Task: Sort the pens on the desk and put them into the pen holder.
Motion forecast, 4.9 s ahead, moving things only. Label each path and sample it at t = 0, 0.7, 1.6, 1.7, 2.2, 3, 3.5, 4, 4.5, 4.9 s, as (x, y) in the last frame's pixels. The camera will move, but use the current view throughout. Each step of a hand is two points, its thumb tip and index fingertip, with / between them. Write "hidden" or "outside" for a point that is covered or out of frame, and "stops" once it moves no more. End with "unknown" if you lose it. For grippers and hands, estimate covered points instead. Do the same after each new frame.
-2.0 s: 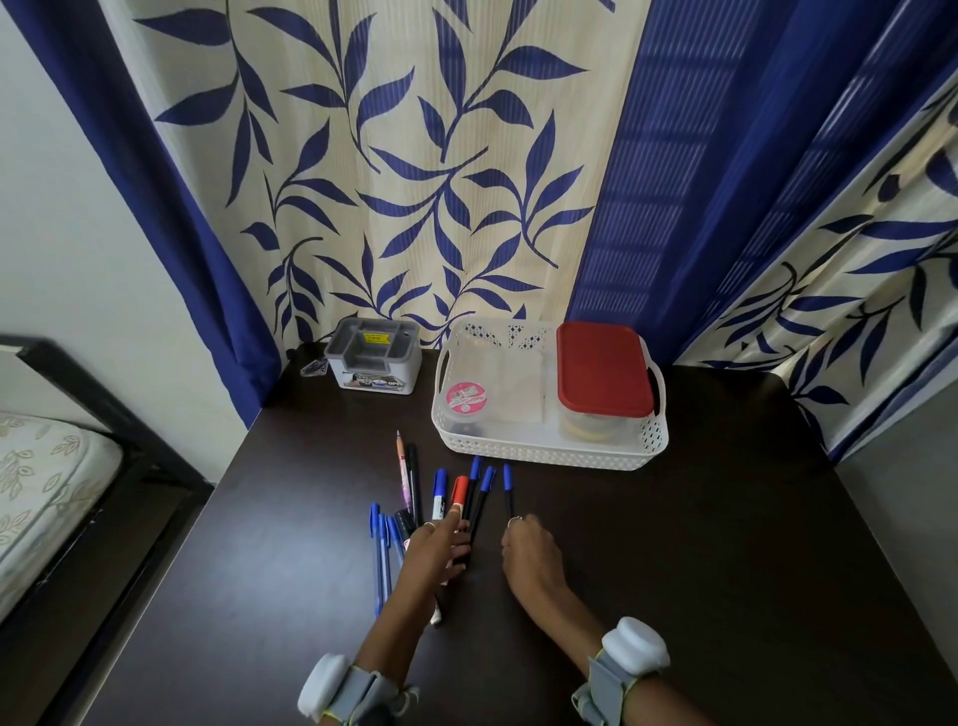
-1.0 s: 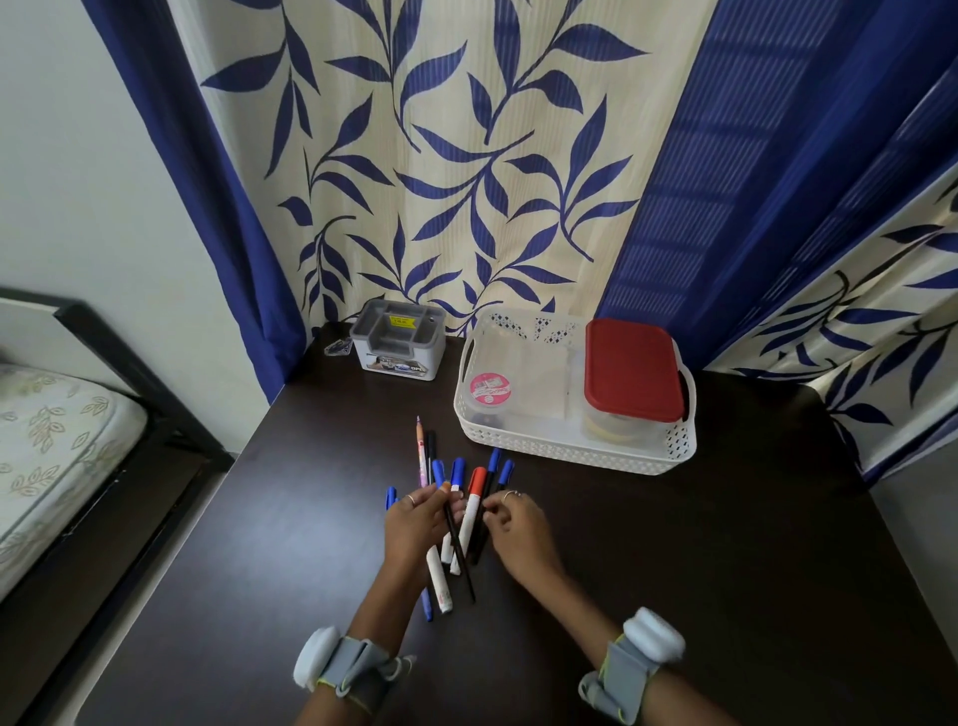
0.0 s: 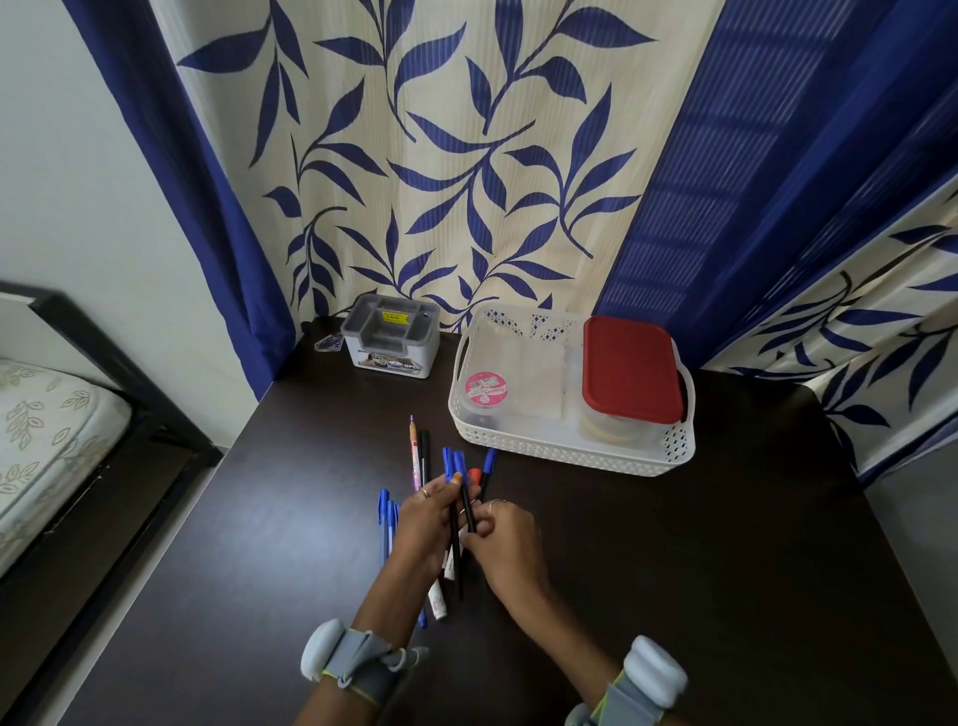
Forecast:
black pen with blue cap: (454, 524) (430, 522) (444, 460) (435, 437) (409, 348) (419, 294) (422, 315) (429, 293) (418, 309) (418, 309)
black pen with blue cap: (469, 512) (439, 522) (454, 460) (444, 437) (416, 348) (424, 295) (426, 316) (434, 294) (424, 310) (424, 310)
black pen with blue cap: (484, 485) (477, 510) (467, 445) (454, 431) (421, 348) (428, 295) (430, 315) (440, 292) (430, 306) (430, 306)
white marker with blue cap: (449, 551) (449, 551) (449, 551) (449, 551) (449, 551) (449, 551) (449, 551) (449, 551) (449, 551) (443, 522)
left hand: (459, 480)/(467, 477) (431, 485)/(438, 478) (459, 436)/(469, 420) (452, 418)/(460, 403) (425, 330)/(434, 314) (431, 284)/(436, 269) (423, 319)/(420, 292) (425, 316)/(428, 298) (438, 452)/(442, 439) (423, 477)/(428, 465)
right hand: (464, 533)/(459, 523) (481, 471)/(482, 461) (470, 413)/(450, 386) (463, 395)/(444, 372) (412, 301)/(410, 285) (426, 254)/(428, 254) (426, 298)/(427, 293) (443, 298)/(434, 280) (453, 442)/(443, 431) (441, 492)/(439, 474)

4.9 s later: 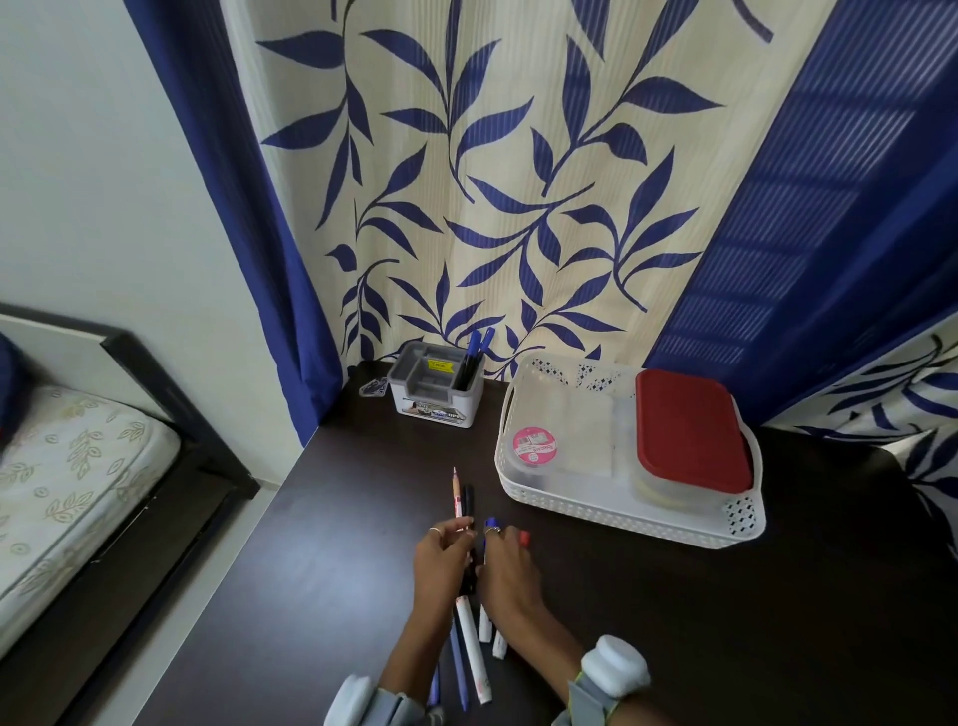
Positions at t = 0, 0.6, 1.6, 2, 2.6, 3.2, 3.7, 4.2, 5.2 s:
white marker with blue cap: (486, 587) (478, 581) (469, 565) (464, 495) (441, 365) (451, 314) (451, 343) stops
white marker with red cap: (510, 596) (510, 596) (513, 580) (485, 484) (455, 357) (459, 317) (459, 348) (461, 340) (461, 340)
left hand: (469, 539)/(473, 525) (483, 531)/(494, 541) (476, 521)/(480, 518) (476, 463)/(480, 451) (447, 339)/(462, 332) (418, 293)/(443, 311) (424, 314)/(450, 330) (433, 320)/(449, 324) (440, 518)/(451, 517)
right hand: (487, 555)/(484, 534) (464, 563)/(486, 505) (506, 540)/(503, 506) (477, 457)/(460, 413) (452, 335)/(439, 311) (462, 305)/(452, 294) (464, 342)/(452, 334) (472, 323)/(463, 312) (472, 529)/(472, 520)

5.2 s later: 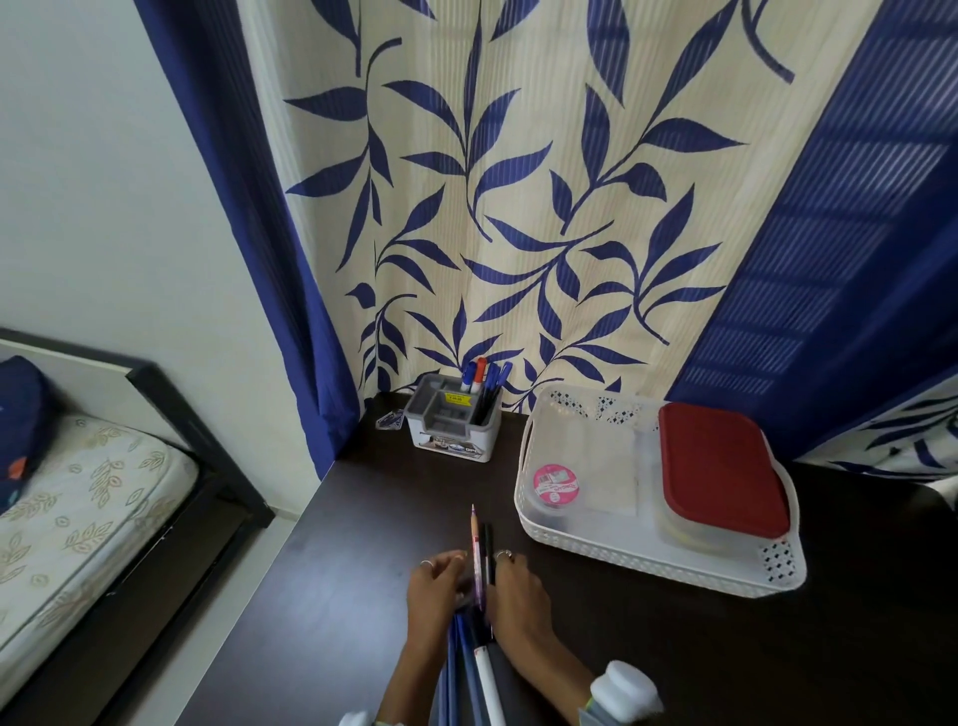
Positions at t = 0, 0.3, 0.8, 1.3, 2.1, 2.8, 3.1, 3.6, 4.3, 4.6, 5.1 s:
pink pencil: (477, 558) (477, 558) (477, 558) (476, 554) (438, 541) (459, 514) (455, 474) (466, 378) (473, 402) (473, 399) (475, 394)
all-black pen: (488, 557) (498, 554) (456, 561) (419, 592) (434, 557) (449, 509) (445, 468) (458, 371) (464, 397) (464, 389) (454, 391)
left hand: (458, 561)/(469, 560) (460, 564)/(471, 563) (465, 549)/(475, 560) (413, 553)/(423, 552) (434, 528)/(443, 523) (464, 481)/(463, 450) (465, 447)/(460, 416) (444, 398)/(456, 395) (445, 415)/(451, 408) (446, 415)/(451, 408) (465, 450)/(473, 441)
right hand: (491, 573)/(491, 562) (497, 573)/(490, 568) (460, 587)/(463, 577) (474, 565)/(469, 551) (444, 577)/(436, 555) (452, 456)/(437, 446) (456, 422)/(445, 416) (471, 353)/(459, 347) (472, 383)/(466, 386) (480, 368)/(468, 362) (477, 420)/(462, 406)

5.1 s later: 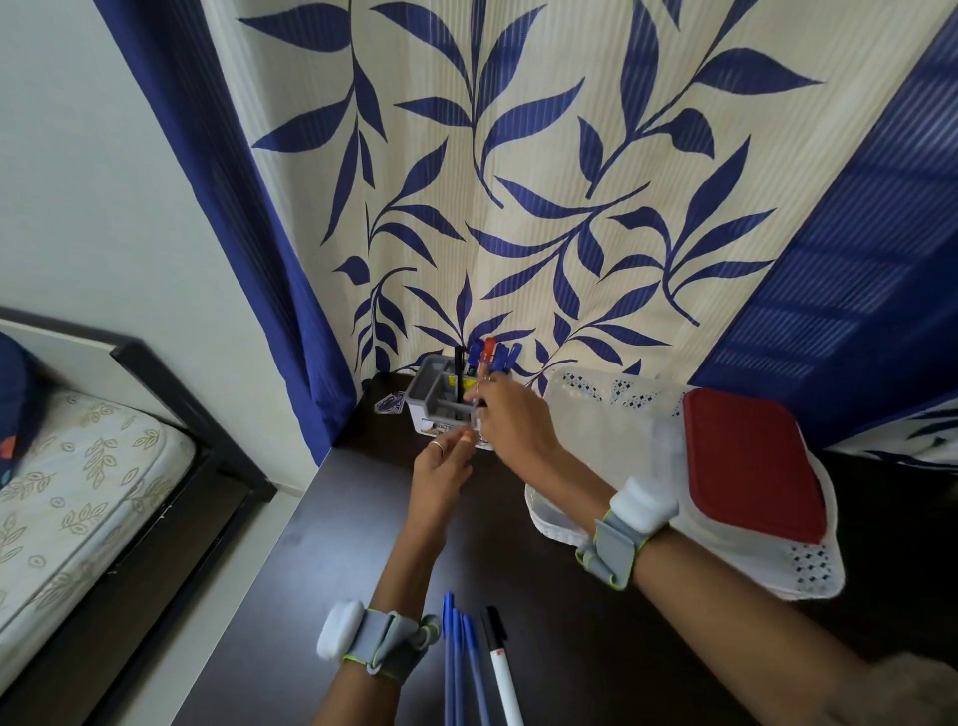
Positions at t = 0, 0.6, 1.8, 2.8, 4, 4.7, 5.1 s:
blue ballpoint pen: (476, 669) (484, 689) (415, 673) (430, 674) (402, 652) (413, 645) (423, 573)
blue ballpoint pen: (458, 668) (458, 668) (459, 670) (443, 670) (410, 643) (422, 635) (429, 570)
blue ballpoint pen: (449, 659) (449, 659) (449, 659) (449, 659) (417, 639) (429, 629) (434, 568)
blue ballpoint pen: hidden outside outside outside (434, 689) (429, 678) (433, 595)
left hand: (472, 443)/(480, 432) (458, 633)/(468, 622) (413, 650)/(422, 645) (427, 644)/(446, 642) (396, 627)/(408, 613) (424, 613)/(431, 596) (445, 549)/(443, 516)
right hand: (484, 410)/(468, 394) (481, 655)/(465, 646) (460, 671)/(459, 657) (439, 699)/(446, 682) (446, 652)/(439, 641) (436, 650)/(429, 642) (424, 523)/(410, 486)

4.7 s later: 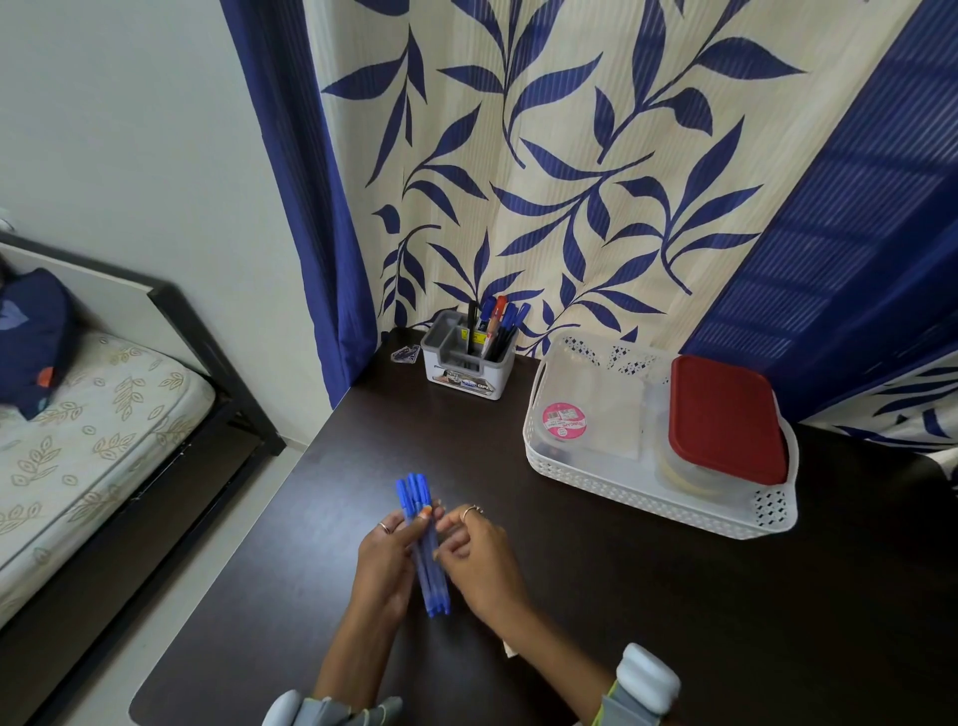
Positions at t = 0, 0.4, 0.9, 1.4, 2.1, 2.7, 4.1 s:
white marker with black cap: (507, 644) (507, 644) (507, 644) (507, 644) (507, 644) (507, 644) (500, 466)
blue ballpoint pen: (416, 549) (430, 491) (433, 382) (447, 303) (440, 326) (442, 317) (451, 310)
blue ballpoint pen: (424, 546) (434, 491) (438, 384) (449, 304) (443, 326) (445, 317) (454, 309)
blue ballpoint pen: (430, 543) (438, 487) (441, 374) (453, 295) (447, 317) (448, 311) (457, 306)
blue ballpoint pen: (436, 543) (443, 486) (444, 375) (455, 296) (448, 318) (450, 312) (459, 306)
left hand: (429, 516)/(436, 503) (452, 464)/(452, 439) (450, 350)/(451, 335) (411, 282)/(449, 303) (416, 296)/(448, 311) (438, 299)/(465, 311) (459, 447)/(481, 467)
right hand: (438, 544)/(433, 535) (435, 438)/(425, 410) (456, 327)/(448, 324) (462, 266)/(456, 258) (460, 301)/(452, 303) (462, 297)/(451, 290) (474, 459)/(469, 433)

